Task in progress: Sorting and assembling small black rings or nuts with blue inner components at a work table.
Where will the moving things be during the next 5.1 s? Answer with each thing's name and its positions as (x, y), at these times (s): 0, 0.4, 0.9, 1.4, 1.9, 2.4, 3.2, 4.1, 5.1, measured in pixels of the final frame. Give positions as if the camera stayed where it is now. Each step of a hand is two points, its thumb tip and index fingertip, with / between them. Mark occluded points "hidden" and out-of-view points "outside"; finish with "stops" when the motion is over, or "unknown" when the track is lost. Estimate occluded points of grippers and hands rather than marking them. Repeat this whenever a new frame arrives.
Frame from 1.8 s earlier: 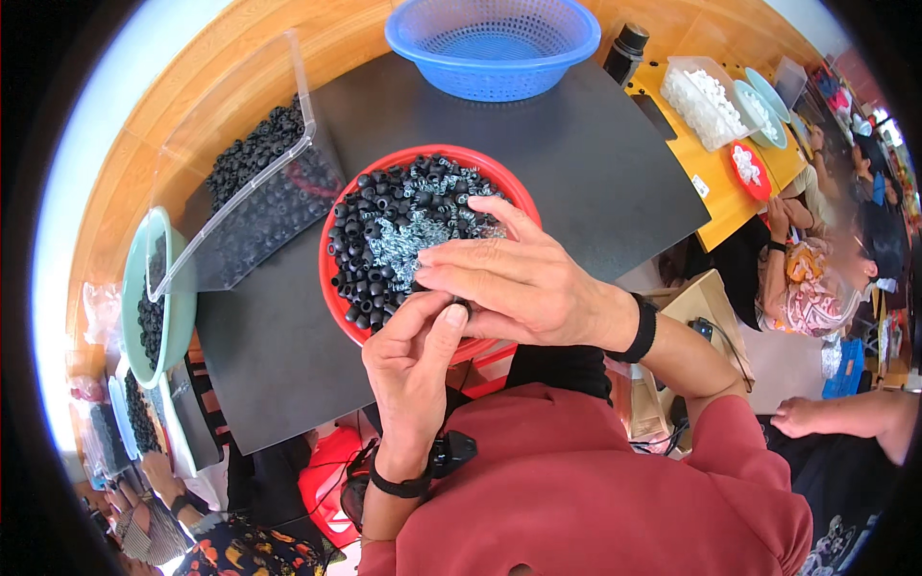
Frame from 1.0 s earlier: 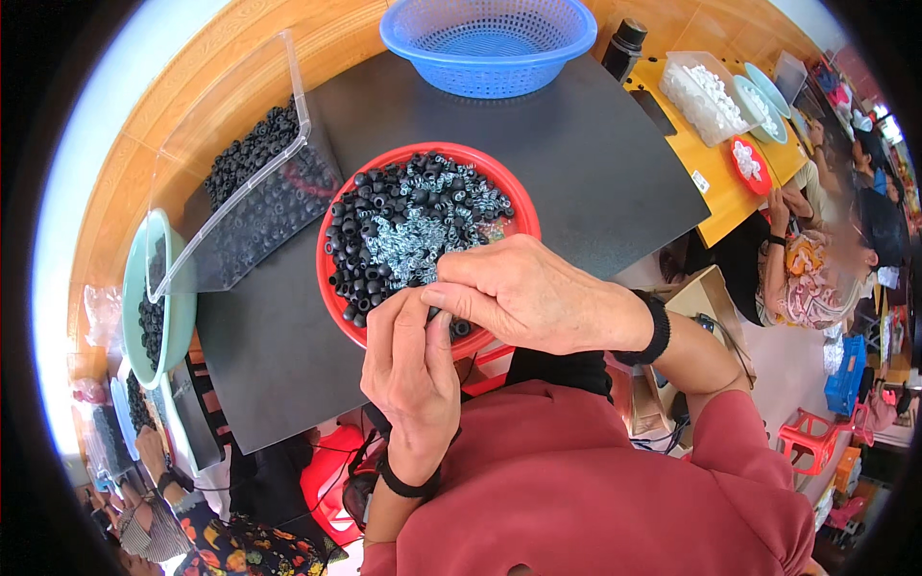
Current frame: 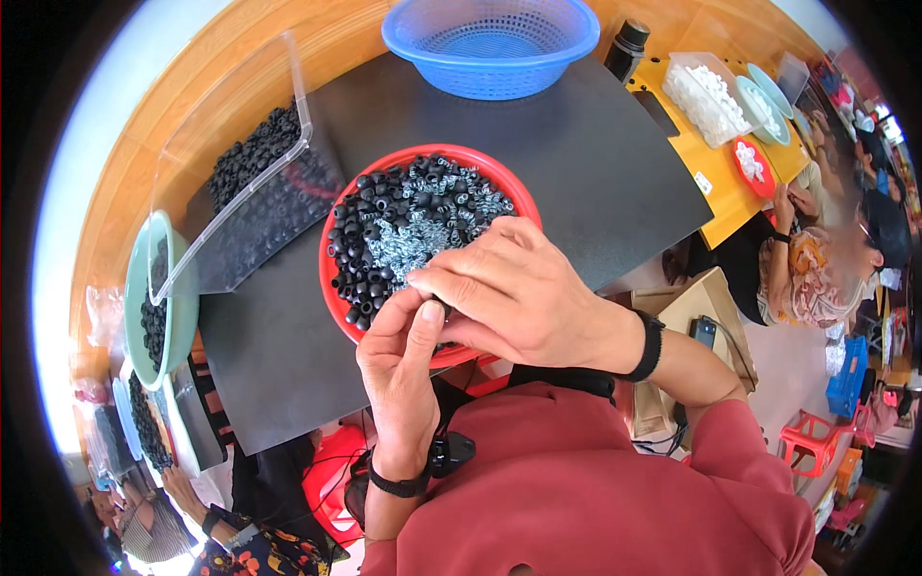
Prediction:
black round plastic shell: (439, 307) (439, 309) (443, 313) (447, 318) (451, 315) (458, 315) (474, 293) hidden hidden
left hand: (431, 308)/(433, 279) (423, 308)/(432, 281) (439, 312)/(452, 291) (418, 316)/(448, 288) (439, 313)/(456, 292) (446, 322)/(460, 300) (457, 313)/(448, 277) (420, 330)/(417, 310) (453, 327)/(459, 306)
right hand: (444, 334)/(426, 280) (444, 322)/(430, 277) (454, 334)/(436, 289) (451, 342)/(429, 293) (456, 338)/(439, 291) (458, 333)/(447, 291) (470, 305)/(463, 265) (370, 157)/(364, 158) (472, 219)/(471, 215)

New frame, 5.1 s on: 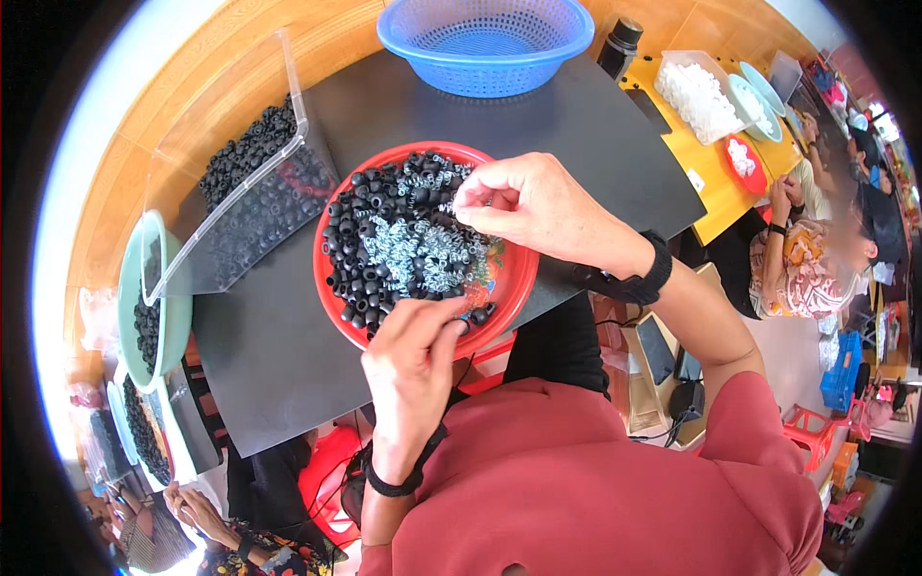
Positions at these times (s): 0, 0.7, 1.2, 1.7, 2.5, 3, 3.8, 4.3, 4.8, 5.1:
black round plastic shell: hidden (462, 300) (424, 299) (419, 290) (425, 317) (421, 327) (445, 311) (442, 305) (445, 302) (447, 293)
small bluish metal spring: hidden hidden (463, 284) (449, 294) (428, 318) hidden hidden hidden hidden hidden
left hand: (450, 323)/(456, 303) (461, 315)/(459, 284) (410, 301)/(418, 288) (402, 295)/(411, 282) (405, 327)/(415, 299) (401, 320)/(409, 306) (428, 301)/(437, 281) (426, 301)/(438, 274) (434, 304)/(426, 262) (437, 297)/(427, 260)
right hand: (469, 215)/(468, 211) (496, 249)/(479, 245) (477, 292)/(450, 244) (466, 299)/(444, 245) (487, 299)/(501, 284) (461, 289)/(476, 272) (467, 301)/(451, 280) (473, 290)/(458, 271) (469, 297)/(454, 283) (468, 297)/(457, 279)

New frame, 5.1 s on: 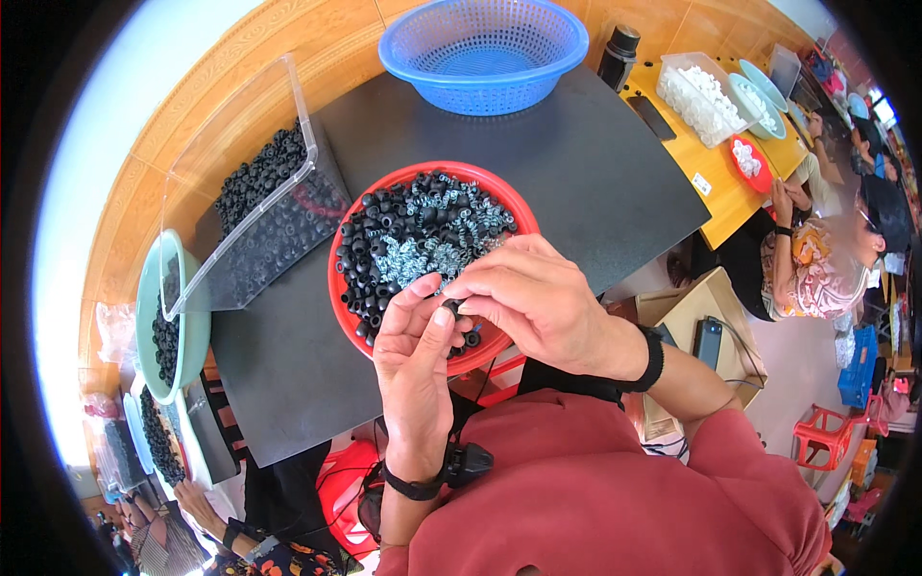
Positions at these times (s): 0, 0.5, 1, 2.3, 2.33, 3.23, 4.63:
black round plastic shell: (452, 308) (455, 304) (452, 300) (463, 318) (463, 317) hidden (503, 394)
left hand: (443, 312)/(433, 277) (441, 307)/(435, 277) (437, 305)/(456, 291) (441, 315)/(470, 301) (438, 315)/(471, 303) (477, 302)/(503, 289) (479, 389)/(507, 369)
right hand: (471, 311)/(460, 295) (464, 321)/(453, 279) (457, 322)/(451, 278) (464, 325)/(467, 292) (463, 325)/(467, 293) (491, 307)/(467, 273) (497, 408)/(486, 378)

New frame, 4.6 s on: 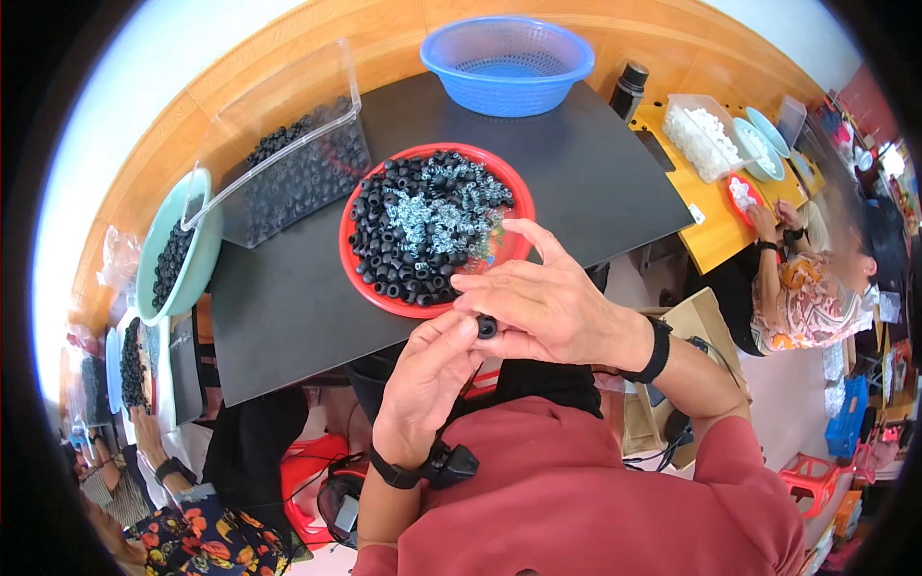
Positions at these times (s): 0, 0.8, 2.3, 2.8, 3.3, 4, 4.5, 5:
black round plastic shell: (486, 327) (495, 321) (471, 293) (466, 289) (461, 285) hidden hidden hidden
left hand: (464, 317)/(492, 305) (476, 313)/(499, 295) (460, 293)/(471, 279) (462, 276)/(464, 259) (453, 288)/(460, 270) (425, 295)/(429, 276) (289, 261)/(304, 225) (214, 530)/(134, 379)
right hand: (478, 343)/(472, 302) (495, 349)/(467, 296) (488, 275)/(472, 269) (463, 285)/(458, 239) (473, 294)/(460, 256) (498, 246)/(526, 222) (482, 414)/(459, 383) (433, 316)/(451, 317)

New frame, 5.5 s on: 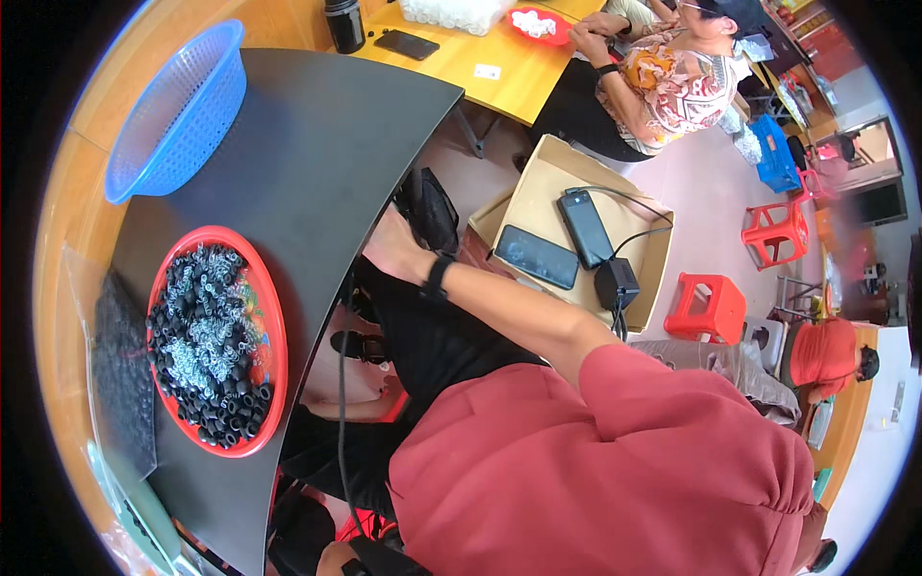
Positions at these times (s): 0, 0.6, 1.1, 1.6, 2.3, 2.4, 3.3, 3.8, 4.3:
black round plastic shell: hidden hidden hidden hidden (207, 365) (209, 369) (225, 405) (227, 411) hidden
right hand: (343, 225)/(344, 220) (438, 324)/(429, 316) (237, 314)/(225, 306) (212, 276)/(209, 270) (211, 371)/(213, 351) (214, 399)/(225, 387) (241, 353)/(236, 348) (208, 404)/(170, 415) (245, 437)/(181, 430)

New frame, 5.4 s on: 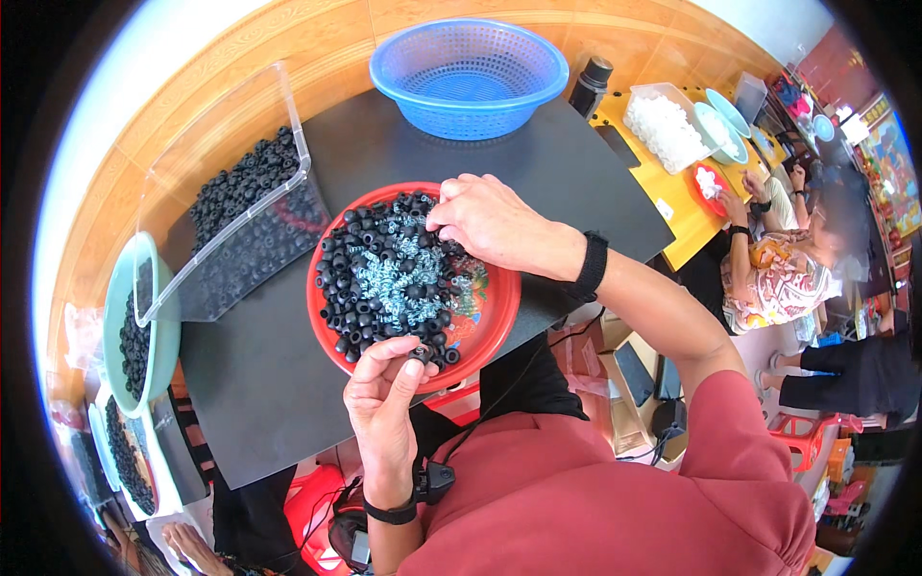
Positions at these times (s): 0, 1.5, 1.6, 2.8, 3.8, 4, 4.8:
black round plastic shell: (421, 356) (435, 335) (435, 335) (433, 340) hidden hidden hidden
left hand: (414, 362)/(409, 338) (416, 332)/(420, 314) (419, 333)/(423, 317) (426, 350)/(407, 306) (408, 349)/(423, 325) (416, 348)/(427, 325) (394, 323)/(403, 307)
right hand: (446, 229)/(440, 226) (445, 332)/(430, 310) (447, 339)/(430, 315) (450, 334)/(434, 320) (449, 364)/(435, 340) (457, 358)/(445, 347) (380, 313)/(393, 290)

